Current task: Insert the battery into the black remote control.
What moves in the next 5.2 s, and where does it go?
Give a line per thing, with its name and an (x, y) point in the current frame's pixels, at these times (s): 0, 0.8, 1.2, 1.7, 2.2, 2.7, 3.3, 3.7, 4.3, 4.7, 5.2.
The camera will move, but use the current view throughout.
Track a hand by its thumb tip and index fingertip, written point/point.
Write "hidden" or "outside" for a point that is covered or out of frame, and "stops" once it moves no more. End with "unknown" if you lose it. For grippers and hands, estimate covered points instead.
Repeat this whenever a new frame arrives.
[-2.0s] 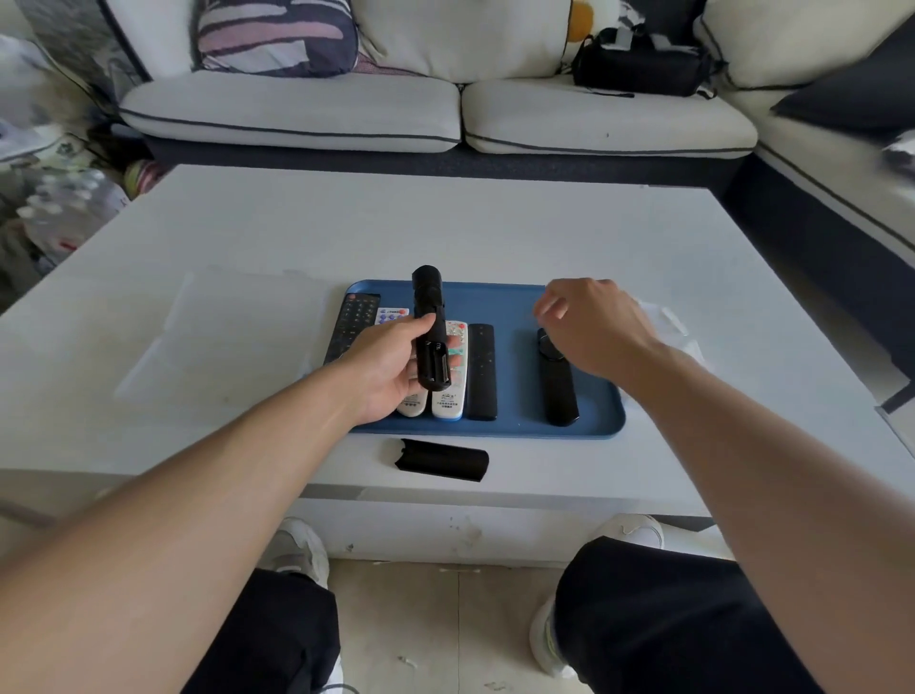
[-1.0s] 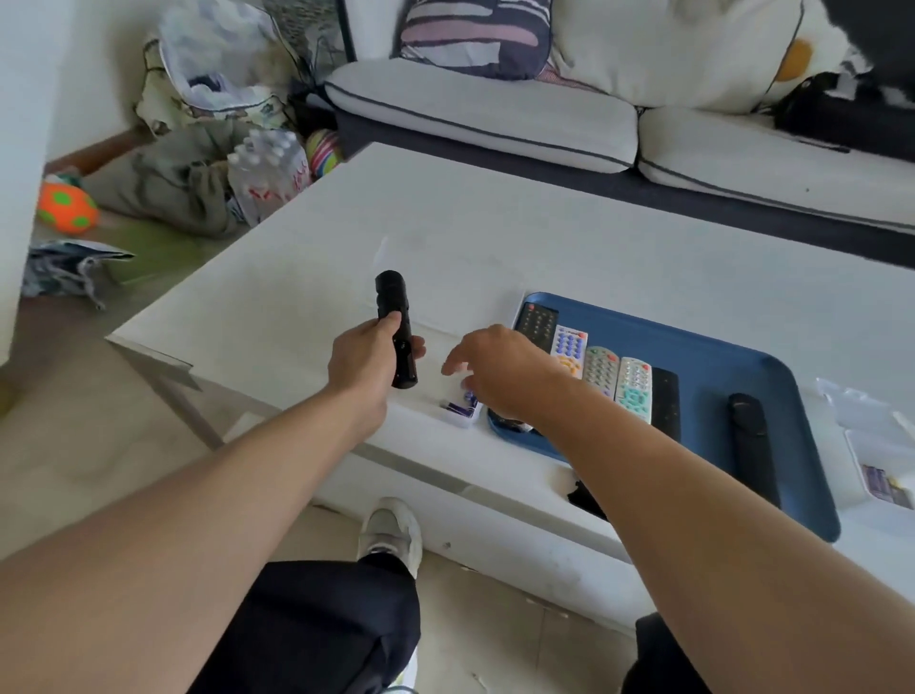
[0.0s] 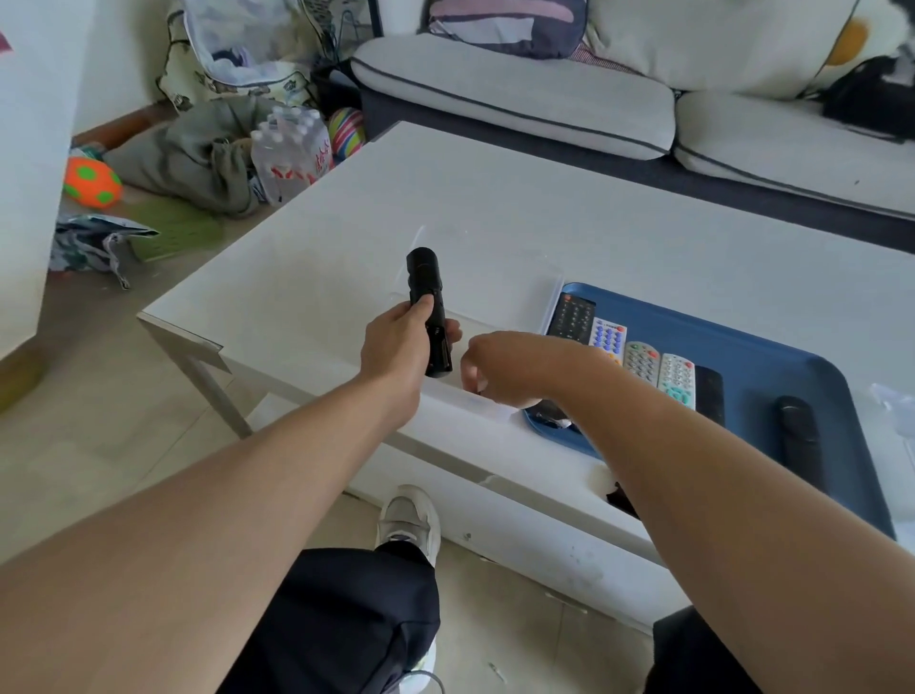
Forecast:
slim black remote control: (430, 310) (423, 312) (385, 297) (509, 285) (693, 335) (738, 375) (733, 373) (696, 349) (678, 326) (672, 322) (668, 315)
blue battery: hidden (464, 364) (447, 373) (581, 316) (755, 373) (766, 399) (715, 425) (694, 401) (687, 381) (691, 373) (689, 370)
blue battery: hidden hidden hidden (601, 329) (802, 394) (813, 401) (785, 397) (768, 394) (769, 380) (762, 367) (719, 371)
left hand: (427, 299)/(442, 307) (417, 306)/(435, 317) (381, 291)/(399, 299) (512, 275)/(520, 280) (705, 327)/(711, 343) (738, 372)/(756, 397) (749, 398)/(753, 398) (715, 373)/(714, 366) (704, 355)/(695, 342) (698, 344)/(694, 337) (697, 344)/(693, 328)
right hand: (494, 383)/(472, 393) (463, 380)/(455, 360) (455, 370)/(441, 375) (578, 300)/(553, 283) (761, 353)/(746, 354) (728, 415)/(755, 397) (714, 440)/(758, 382) (781, 402)/(751, 379) (777, 382)/(755, 361) (763, 376)/(778, 372) (730, 387)/(727, 368)

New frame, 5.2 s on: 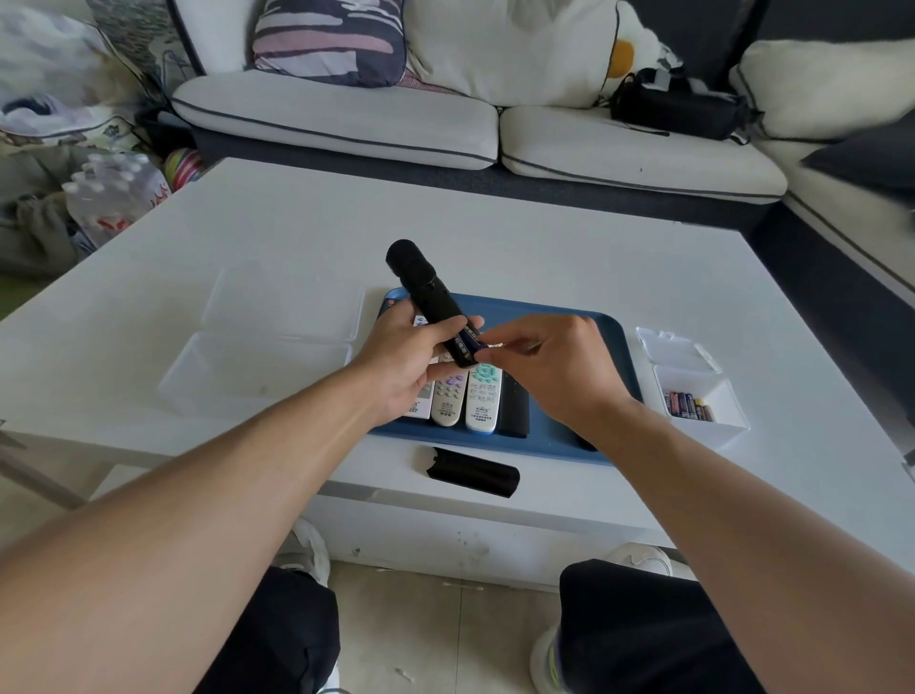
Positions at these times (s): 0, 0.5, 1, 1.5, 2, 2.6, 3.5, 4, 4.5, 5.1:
slim black remote control: (435, 302) (460, 323) (416, 320) (394, 325) (443, 330) (484, 331) (558, 357) (572, 376) (568, 387) (550, 409)
rounded black remote control: (599, 426) (599, 426) (599, 426) (599, 426) (599, 426) (599, 426) (599, 426) (599, 426) (599, 426) (604, 395)
black battery cover: (473, 472) (473, 472) (460, 469) (450, 484) (485, 362) (491, 360) hidden hidden hidden hidden
blue battery: (462, 345) (468, 363) (441, 358) (433, 355) hidden hidden hidden hidden hidden hidden
blue battery: (473, 341) (477, 361) (451, 354) (443, 347) hidden hidden hidden hidden hidden hidden
left hand: (460, 322)/(460, 309) (475, 347)/(475, 320) (442, 339)/(443, 328) (429, 330)/(433, 326) (456, 299)/(461, 334) (479, 336)/(484, 334) (478, 334)/(467, 308) (474, 413)/(474, 368) stops
right hand: (483, 352)/(480, 337) (476, 382)/(509, 367) (469, 490)/(484, 452) (487, 478)/(477, 474) (487, 377)/(494, 355) (506, 370)/(500, 382) (532, 375)/(537, 372) (552, 402)/(563, 379) (553, 406)/(549, 396) (582, 416)/(611, 383)

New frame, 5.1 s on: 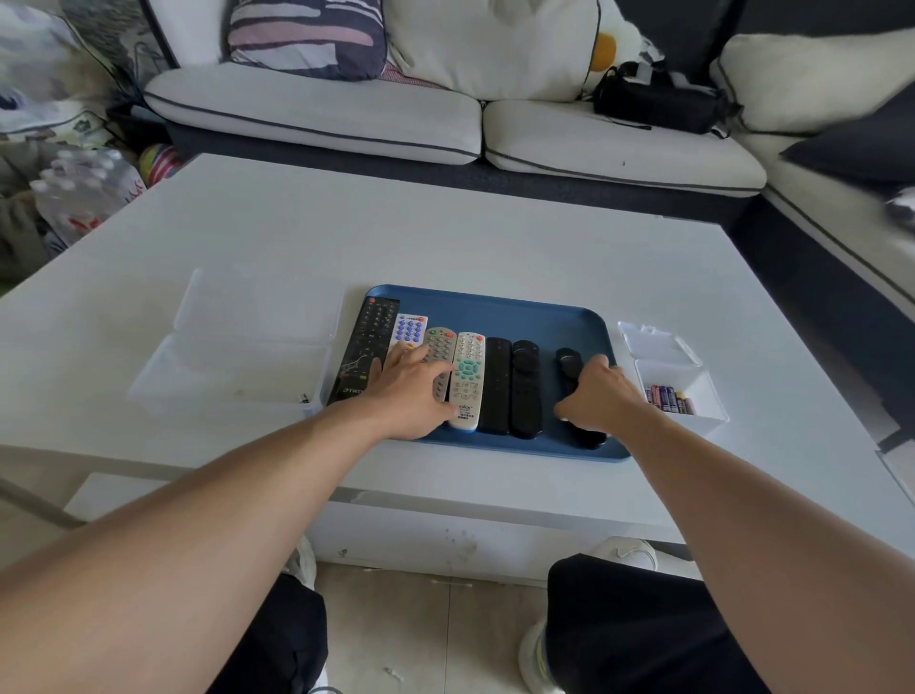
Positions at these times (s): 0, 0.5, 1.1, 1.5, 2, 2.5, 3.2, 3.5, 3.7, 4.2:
rounded black remote control: (576, 392) (463, 303) (440, 311) (417, 312) (440, 375) (452, 376) (432, 375) (432, 387) (433, 381) (410, 352)
left hand: (460, 407)/(454, 362) (480, 324)/(479, 330) (457, 313)/(452, 308) (455, 318)/(441, 310) (468, 373)/(460, 338) (471, 372)/(463, 336) (464, 360)/(461, 339) (470, 367)/(457, 345) (470, 365)/(451, 341) (437, 321)/(435, 326)
right hand: (564, 411)/(593, 377) (492, 327)/(499, 323) (489, 325)/(486, 329) (481, 330)/(474, 334) (466, 346)/(455, 338) (468, 350)/(456, 338) (462, 337)/(449, 326) (461, 342)/(452, 356) (460, 335)/(449, 332) (471, 377)/(473, 367)

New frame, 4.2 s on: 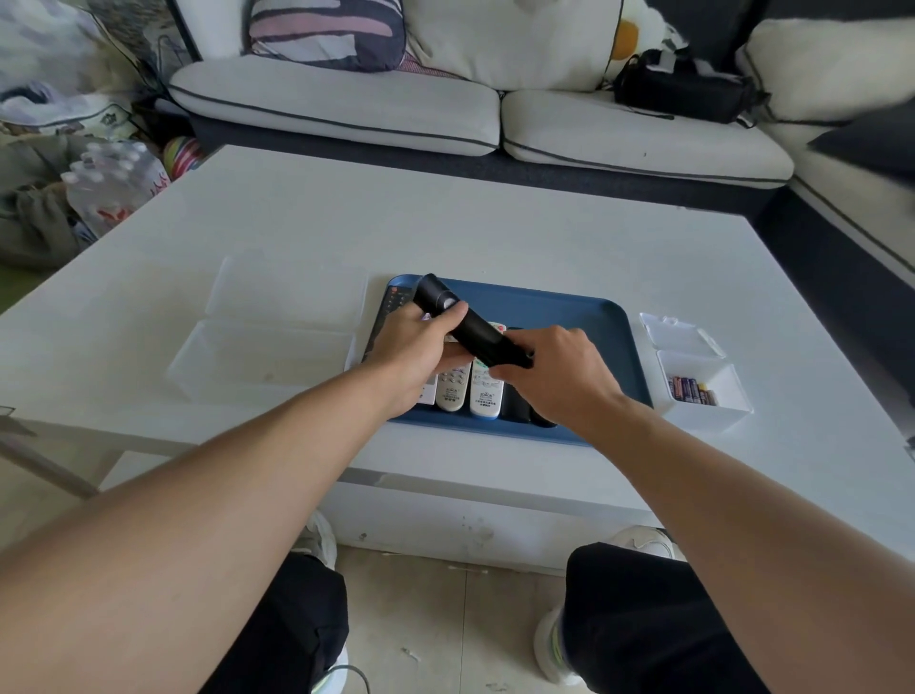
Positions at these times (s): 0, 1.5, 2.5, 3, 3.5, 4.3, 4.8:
rounded black remote control: (467, 325) (464, 322) (467, 325) (473, 332) (485, 346) (510, 363) (592, 383)
black battery cover: (496, 348) (466, 457) stops
pair of dark batteries: hidden (470, 362) (463, 370) (460, 374) (484, 384) (577, 370) (616, 379)
left hand: (463, 309)/(460, 314) (460, 304)/(480, 316) (467, 318)/(477, 318) (473, 315)/(494, 335) (481, 335)/(494, 355) (506, 359)/(520, 366) (580, 376)/(584, 384)
right hand: (495, 365)/(497, 355) (477, 391)/(467, 343) (464, 365)/(482, 364) (477, 355)/(465, 354) (473, 383)/(462, 386) (558, 346)/(563, 362) (589, 385)/(620, 409)

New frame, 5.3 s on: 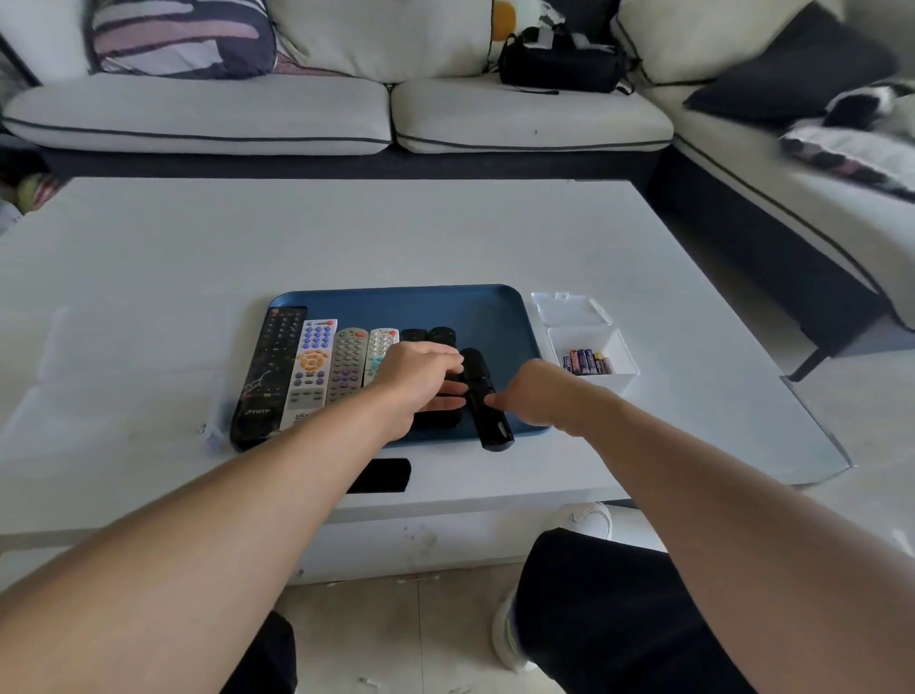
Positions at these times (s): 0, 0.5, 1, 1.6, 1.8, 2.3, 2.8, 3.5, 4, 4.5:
large clear plastic box: (126, 386) (126, 386) (126, 386) (126, 386) (142, 385) (151, 355) (158, 360) (141, 381) stops
pair of dark batteries: (538, 369) (571, 370) hidden hidden hidden hidden hidden hidden hidden hidden
left hand: (458, 358)/(462, 353) (441, 347)/(448, 344) (410, 337)/(415, 333) (108, 368)/(80, 335) (36, 426)/outside (1, 363)/(15, 327) (7, 376)/(21, 341) (7, 383)/outside (446, 387)/(444, 394) (494, 429)/(477, 436)
right hand: (485, 395)/(520, 409) (572, 362)/(566, 368) (575, 357)/(567, 365) (266, 380)/(256, 386) (211, 413)/(201, 415) (220, 423)/(183, 438) (220, 432)/(216, 433) (276, 296)/(253, 306) (488, 349)/(486, 349) (500, 383)/(500, 390)

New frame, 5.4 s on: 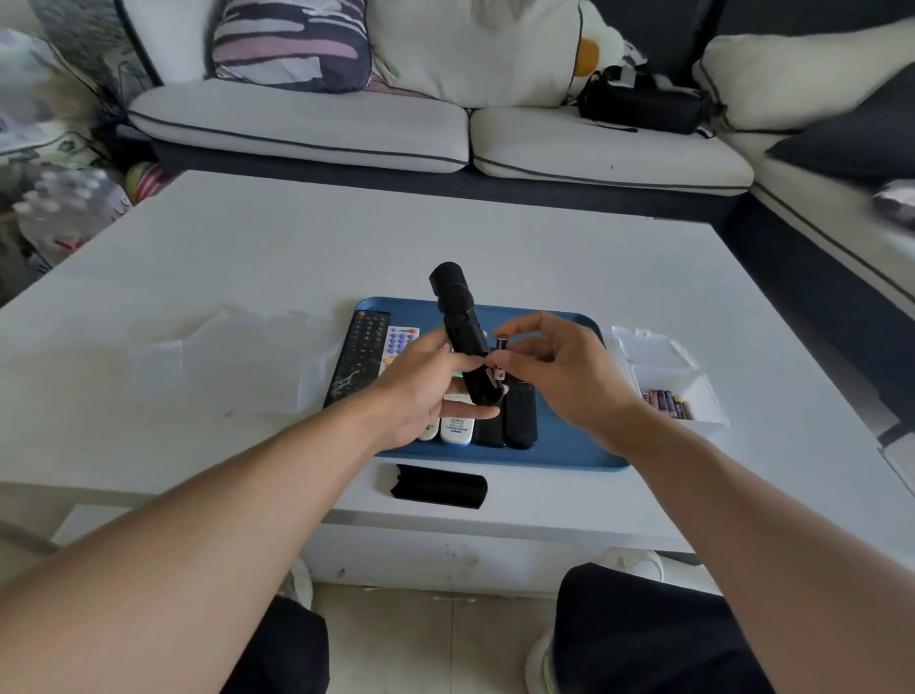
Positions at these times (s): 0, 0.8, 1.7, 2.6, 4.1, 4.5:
rounded black remote control: (466, 332) (459, 332) (475, 348) (454, 342) (476, 352) (473, 343)
dark purple battery: (499, 372) (482, 378) (480, 418) (416, 667) stops
dark purple battery: (503, 345) (490, 349) (530, 367) (503, 357) (484, 381) (490, 387)
left hand: (480, 361)/(493, 345) (451, 330)/(482, 346) (489, 365)/(505, 363) (472, 360)/(480, 360) (480, 354)/(505, 372) (482, 353)/(502, 363)
right hand: (496, 351)/(496, 339) (481, 357)/(473, 332) (474, 390)/(498, 369) (506, 370)/(495, 347) (481, 370)/(481, 368) (483, 368)/(480, 367)

